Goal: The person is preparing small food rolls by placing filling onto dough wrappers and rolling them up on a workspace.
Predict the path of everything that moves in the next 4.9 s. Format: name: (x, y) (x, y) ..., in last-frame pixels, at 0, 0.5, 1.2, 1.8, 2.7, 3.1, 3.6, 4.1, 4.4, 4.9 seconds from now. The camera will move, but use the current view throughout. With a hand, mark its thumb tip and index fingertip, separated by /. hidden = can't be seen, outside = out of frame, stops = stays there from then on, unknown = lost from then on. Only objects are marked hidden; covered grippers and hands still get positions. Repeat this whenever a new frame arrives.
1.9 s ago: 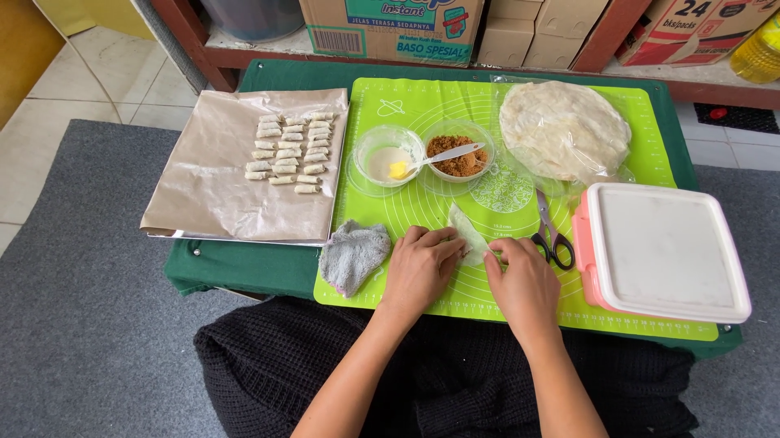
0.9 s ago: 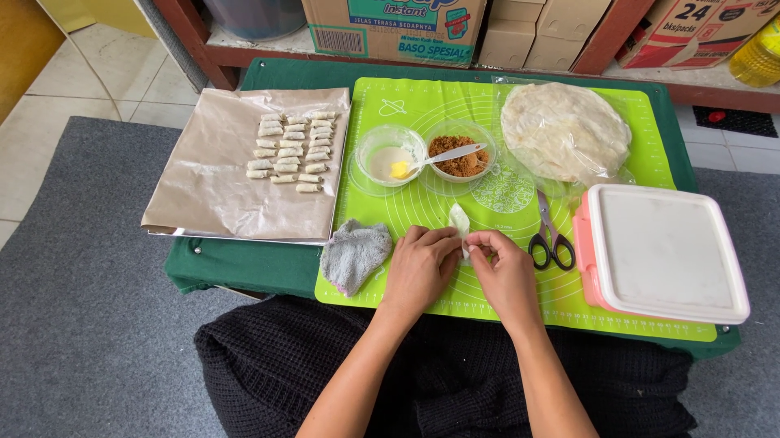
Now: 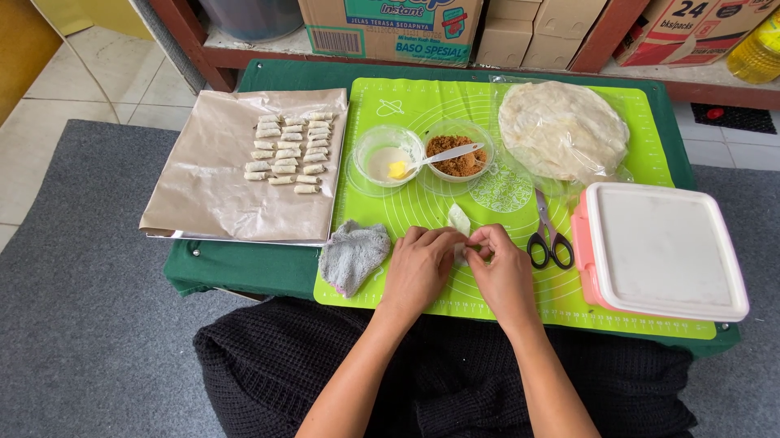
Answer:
left hand: (452, 253)/(464, 239) (450, 255)/(462, 248) (456, 256)/(459, 251) (454, 252)/(458, 246) (445, 239)/(454, 238) (445, 241)/(455, 241) (436, 251)/(442, 246) (437, 245)/(444, 234) (439, 248)/(445, 245) (439, 252)/(453, 246)

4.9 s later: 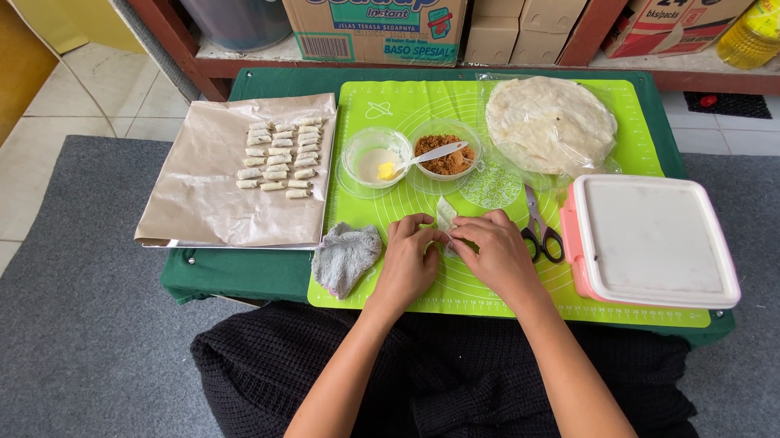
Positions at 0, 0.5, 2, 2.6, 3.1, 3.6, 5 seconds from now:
left hand: (430, 251)/(443, 244) (439, 247)/(444, 247) (442, 246)/(443, 243) (443, 243)/(442, 242) (441, 240)/(441, 239) stops
right hand: (452, 243)/(451, 238) (455, 242)/(450, 239) (456, 242)/(456, 245) (455, 238)/(451, 236) (456, 243)/(449, 237) (458, 236)/(452, 236) (460, 227)/(457, 234)

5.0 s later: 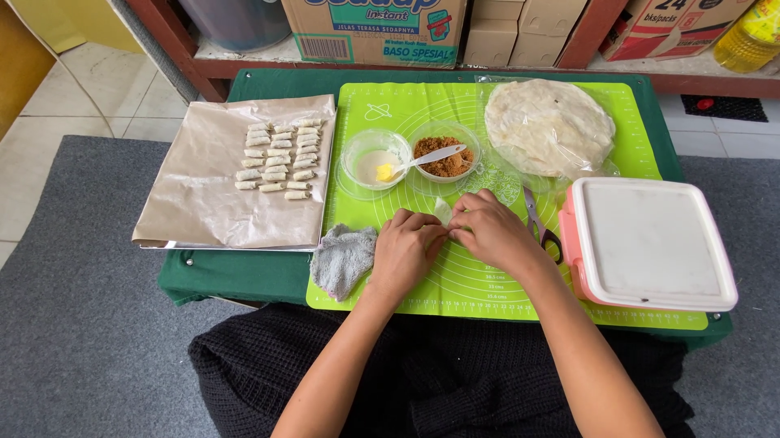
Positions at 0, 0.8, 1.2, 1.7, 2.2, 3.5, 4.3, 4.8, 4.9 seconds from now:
right hand: (459, 229)/(456, 236) (456, 231)/(454, 234) (457, 233)/(456, 238) (456, 233)/(456, 235) (454, 234)/(455, 237) (459, 232)/(457, 231) (458, 229)/(456, 228) (460, 222)/(456, 222) (459, 221)/(457, 219)

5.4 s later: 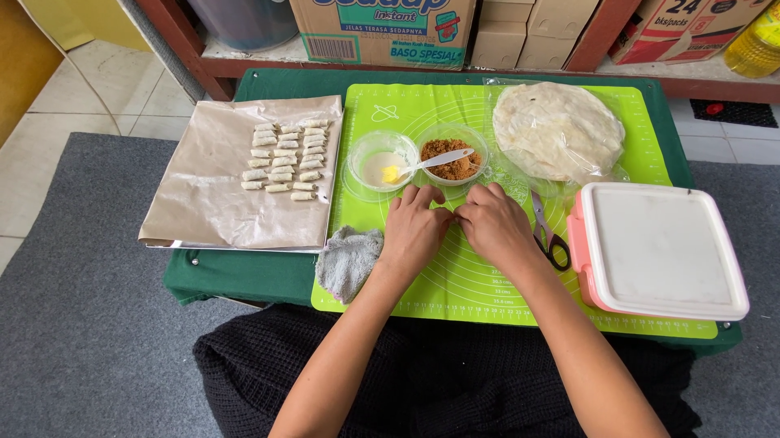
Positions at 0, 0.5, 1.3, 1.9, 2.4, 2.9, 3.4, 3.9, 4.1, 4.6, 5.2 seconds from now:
small filled dough wrapper roll: hidden hidden hidden hidden (431, 218) (326, 211) (276, 195) (274, 199) (276, 199) (271, 198) (277, 197)
left hand: (448, 221)/(448, 221) (452, 216)/(447, 216) (450, 218)/(450, 218) (451, 220)/(449, 216) (417, 219)/(417, 216) (319, 216)/(317, 209) (268, 204)/(264, 197) (266, 205)/(266, 201) (265, 209)/(265, 200) (262, 212)/(262, 194) (268, 205)/(271, 197)
right hand: (465, 219)/(462, 221) (463, 222)/(463, 222) (463, 219)/(462, 220) (455, 225)/(465, 215) (427, 229)/(439, 218) (331, 217)/(336, 206) (276, 199)/(284, 192) (274, 205)/(281, 197) (289, 207)/(289, 198) (338, 231)/(344, 220) (342, 239)/(352, 228)

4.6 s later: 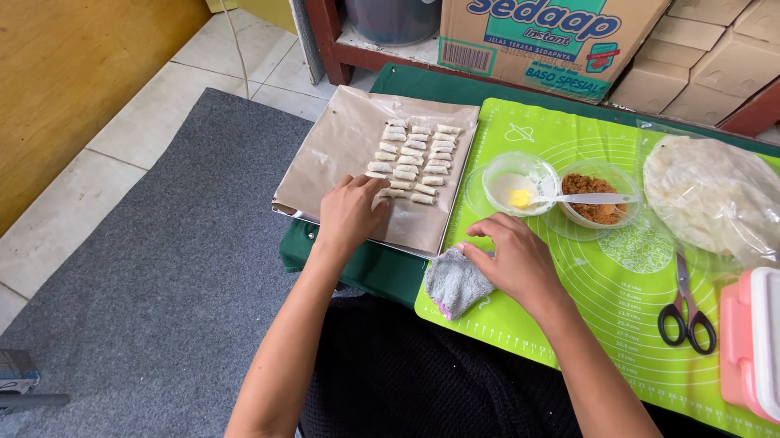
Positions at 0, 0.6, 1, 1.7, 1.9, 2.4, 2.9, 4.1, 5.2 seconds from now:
right hand: (466, 246)/(470, 236) (468, 255)/(475, 245) (469, 253)/(475, 246) (435, 229)/(437, 219) (414, 205)/(415, 208) (396, 200)/(404, 201) (398, 203)/(409, 202) (406, 199)/(409, 201) (401, 197)/(407, 199)

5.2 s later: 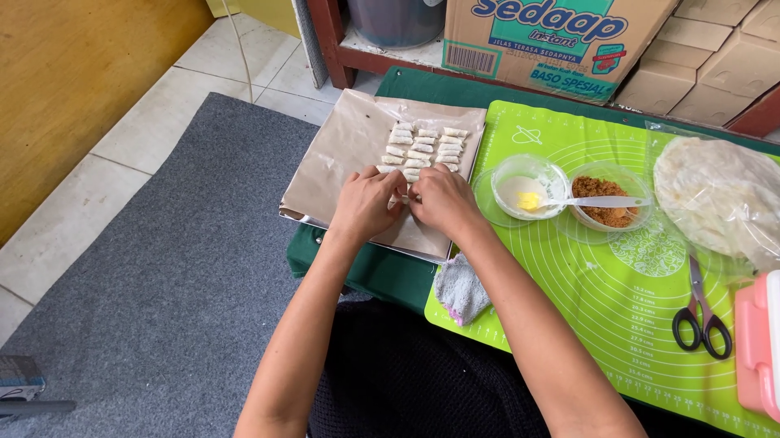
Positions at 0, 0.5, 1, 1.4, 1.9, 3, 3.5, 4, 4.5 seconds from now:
grey cloth: (461, 290) (461, 290) (461, 290) (461, 290) (461, 290) (461, 290) (469, 281) (553, 277) (575, 280)
left hand: (400, 206)/(397, 194) (398, 199)/(396, 187) (399, 208)/(394, 196) (398, 210)/(394, 199) (396, 204)/(392, 195) (397, 202)/(401, 196) (458, 279)/(456, 246) (535, 288)/(547, 268) (572, 266)/(567, 266)
right hand: (409, 201)/(415, 203) (405, 194)/(418, 189) (407, 206)/(418, 202) (408, 207)/(418, 206) (403, 201)/(414, 200) (417, 195)/(418, 198) (488, 270)/(495, 248) (574, 289)/(569, 267) (596, 280)/(590, 259)

